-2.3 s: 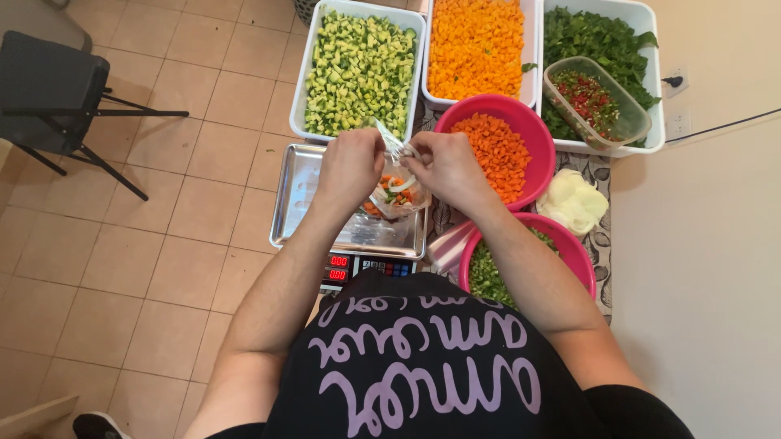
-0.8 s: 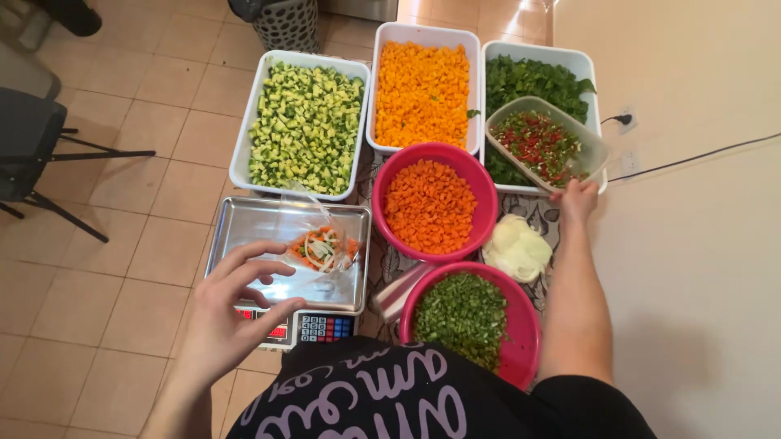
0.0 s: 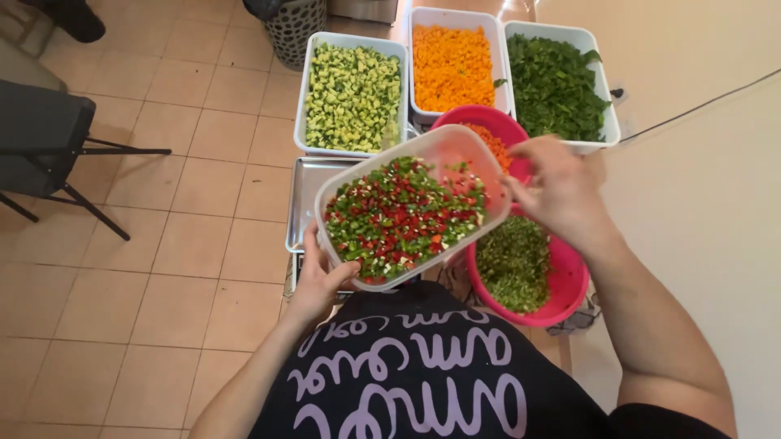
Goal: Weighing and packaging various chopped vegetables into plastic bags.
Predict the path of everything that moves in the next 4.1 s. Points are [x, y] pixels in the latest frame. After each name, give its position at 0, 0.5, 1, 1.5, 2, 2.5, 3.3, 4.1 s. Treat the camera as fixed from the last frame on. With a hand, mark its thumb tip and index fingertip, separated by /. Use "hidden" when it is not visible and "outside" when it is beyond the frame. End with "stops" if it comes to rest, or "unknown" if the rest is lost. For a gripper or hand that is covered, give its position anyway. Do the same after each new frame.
clear tub of chopped red and green peppers: [412, 207] [320, 204] [316, 184] [301, 169] [264, 153] [263, 156] [288, 156] [572, 114]
handful of chopped peppers: hidden hidden [370, 147] [400, 124] hidden hidden hidden hidden
left hand: [358, 265]/[323, 216] [294, 264]/[255, 227] [280, 252]/[250, 211] [271, 238]/[236, 202] [243, 231]/[193, 203] [239, 233]/[189, 202] [252, 230]/[206, 196] [463, 139]/[454, 97]
right hand: [505, 181]/[510, 154] [396, 191]/[396, 177] [367, 153]/[359, 144] [393, 128]/[381, 124] [412, 174]/[406, 167] [410, 167]/[401, 160] [417, 157]/[411, 148] [633, 149]/[618, 138]

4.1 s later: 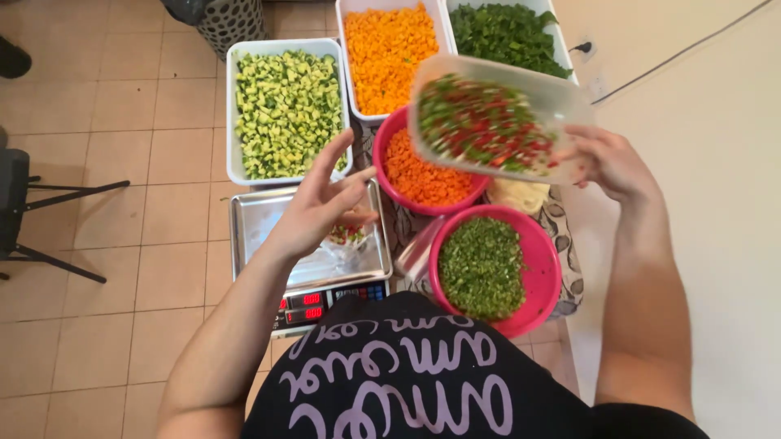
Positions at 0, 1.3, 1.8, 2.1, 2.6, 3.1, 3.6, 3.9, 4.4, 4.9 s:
clear plastic bag of vegetables: [349, 235] [349, 235] [349, 235] [349, 235] [349, 235] [349, 235] [349, 235] [349, 235] [356, 205] [340, 223]
clear tub of chopped red and green peppers: [498, 121] [508, 65] [406, 59] [408, 65] stops
large handful of leafy greens: hidden hidden hidden hidden hidden [543, 52] [545, 20] outside [410, 53] [352, 182]
left hand: [358, 187]/[347, 132] [310, 206]/[303, 204] [309, 241]/[299, 209] [298, 252]/[280, 222] [266, 265]/[250, 246] [265, 264]/[253, 245] [267, 267]/[257, 248] [286, 246]/[282, 230] [342, 206]/[341, 177] [312, 210]/[314, 159]
right hand: [577, 143]/[563, 130] [539, 109]/[544, 109] [456, 67]/[457, 77] [485, 122]/[511, 94] [514, 108]/[518, 89] [535, 66]/[542, 47] [546, 34]/[551, 19] outside [413, 71]/[402, 40] [367, 189]/[358, 162]

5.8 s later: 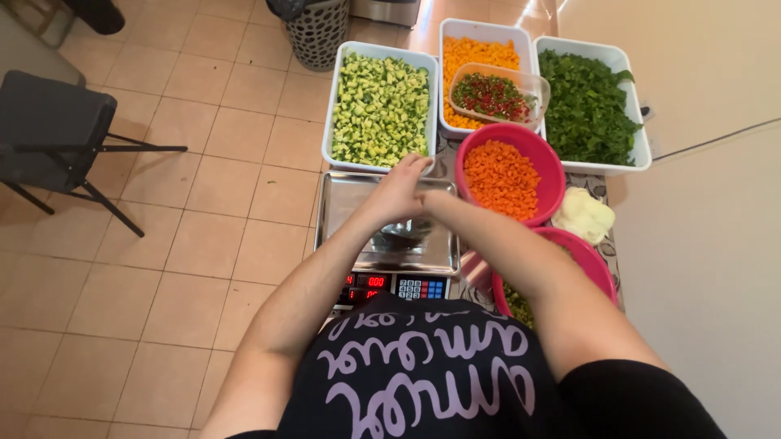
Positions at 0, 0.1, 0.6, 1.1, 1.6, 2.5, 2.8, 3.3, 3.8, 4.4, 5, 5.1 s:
small bunch of leafy greens: hidden hidden hidden hidden hidden [628, 54] [491, 151] [424, 216] hidden hidden hidden hidden
small bunch of leafy greens: hidden hidden hidden hidden hidden hidden hidden hidden hidden hidden [586, 138] [600, 130]
left hand: [415, 206]/[431, 164] [411, 208]/[430, 167] [394, 198]/[417, 159] [420, 205]/[418, 164] [343, 307]/[326, 249] [366, 246]/[369, 233] [377, 234]/[384, 219] [318, 265]/[327, 244] [306, 272]/[315, 256] [345, 278]/[325, 238] [332, 307]/[313, 276] [336, 299]/[319, 268]
right hand: [419, 211]/[416, 207] [416, 211]/[413, 208] [409, 213]/[408, 213] [518, 169]/[510, 160] [568, 153]/[577, 143] [637, 63]/[638, 47] [505, 144]/[498, 136] [438, 207]/[421, 205] [522, 158]/[513, 151] [572, 171]/[572, 164] [582, 143]/[581, 134] [596, 132]/[595, 123]

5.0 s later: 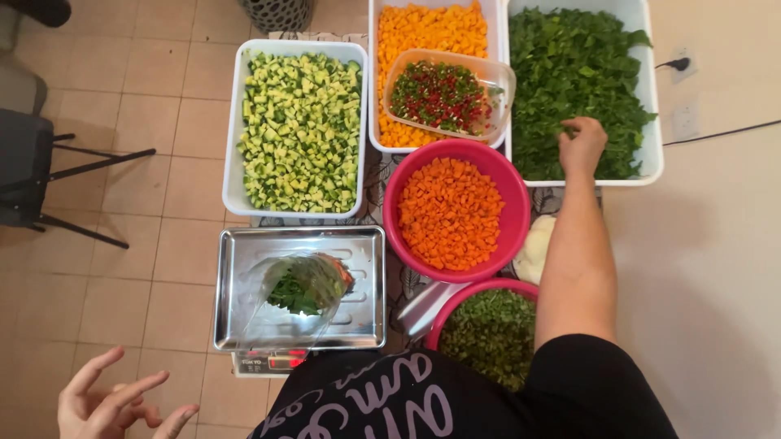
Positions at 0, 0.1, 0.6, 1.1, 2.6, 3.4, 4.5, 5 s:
clear tub of chopped red and green peppers: [448, 96] [448, 96] [448, 96] [448, 96] [448, 96] [448, 96] [527, 97] [587, 131]
small bunch of leafy greens: [569, 130] [583, 123] [552, 117] [311, 287] hidden hidden hidden hidden
left hand: [188, 418]/[160, 388] [187, 415]/[159, 384] [148, 419]/[125, 396] outside outside outside/[119, 432] [229, 396]/[224, 371] [239, 385]/[237, 360]
right hand: [562, 137]/[562, 125] [578, 126]/[578, 114] [562, 125]/[564, 101] [319, 283]/[320, 260] [351, 384]/[358, 352] [415, 372]/[401, 364] [577, 129]/[576, 126] [639, 161]/[657, 167]

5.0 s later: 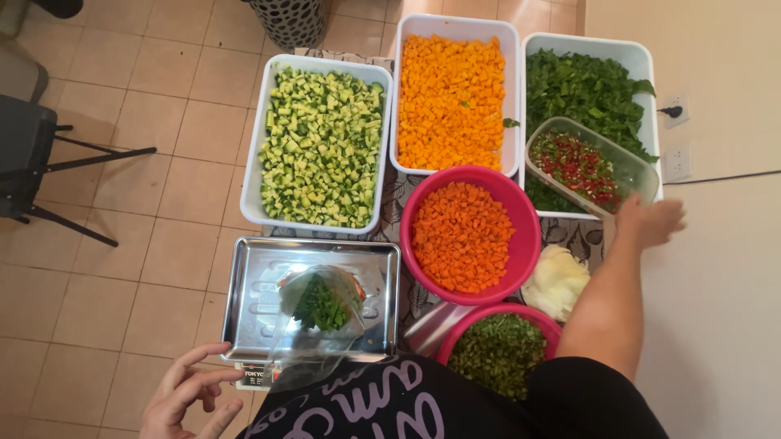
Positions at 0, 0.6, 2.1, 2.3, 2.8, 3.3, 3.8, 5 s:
clear plastic bag of vegetables: [321, 301] [321, 301] [321, 301] [321, 301] [321, 301] [323, 310] [332, 293] [337, 284]
handful of diced orange squash: hidden hidden [397, 138] [346, 237] [334, 310] [332, 295] [339, 305] [333, 293]
left hand: [242, 406]/[241, 380] [235, 403]/[228, 378] outside/[222, 434] outside outside [283, 357]/[284, 346] [295, 301]/[309, 259] [210, 377]/[216, 368]
right hand: [635, 194]/[651, 201] [409, 165]/[432, 125] [408, 162]/[380, 143] [364, 261]/[328, 245] [333, 337]/[327, 319] [338, 335]/[335, 298] [321, 313]/[318, 288] [360, 282]/[363, 280]

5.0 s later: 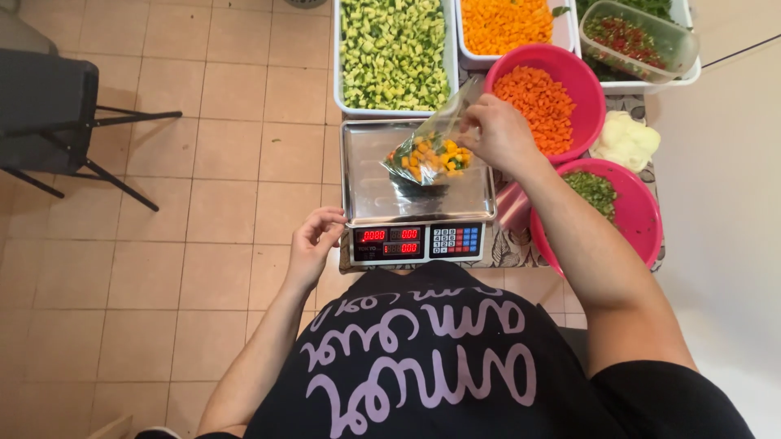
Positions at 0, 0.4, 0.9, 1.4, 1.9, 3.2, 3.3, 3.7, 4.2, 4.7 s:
handful of diced orange squash: hidden hidden hidden hidden [491, 29] [440, 148] hidden hidden hidden hidden
left hand: [342, 227]/[346, 220] [359, 226]/[361, 222] [351, 242]/[357, 239] [359, 256]/[363, 253] [363, 247]/[367, 246] [337, 273]/[340, 269] [335, 275]/[339, 270] [337, 278]/[340, 273] [344, 276]/[347, 272] [373, 255]/[366, 243]
right hand: [463, 136]/[466, 133] [538, 59]/[518, 51] [492, 48]/[488, 39] [453, 66]/[457, 56] [487, 24]/[489, 15] [459, 130]/[446, 123] [463, 128]/[452, 123] [511, 177]/[514, 171] [466, 273]/[456, 247] [523, 170]/[519, 160]

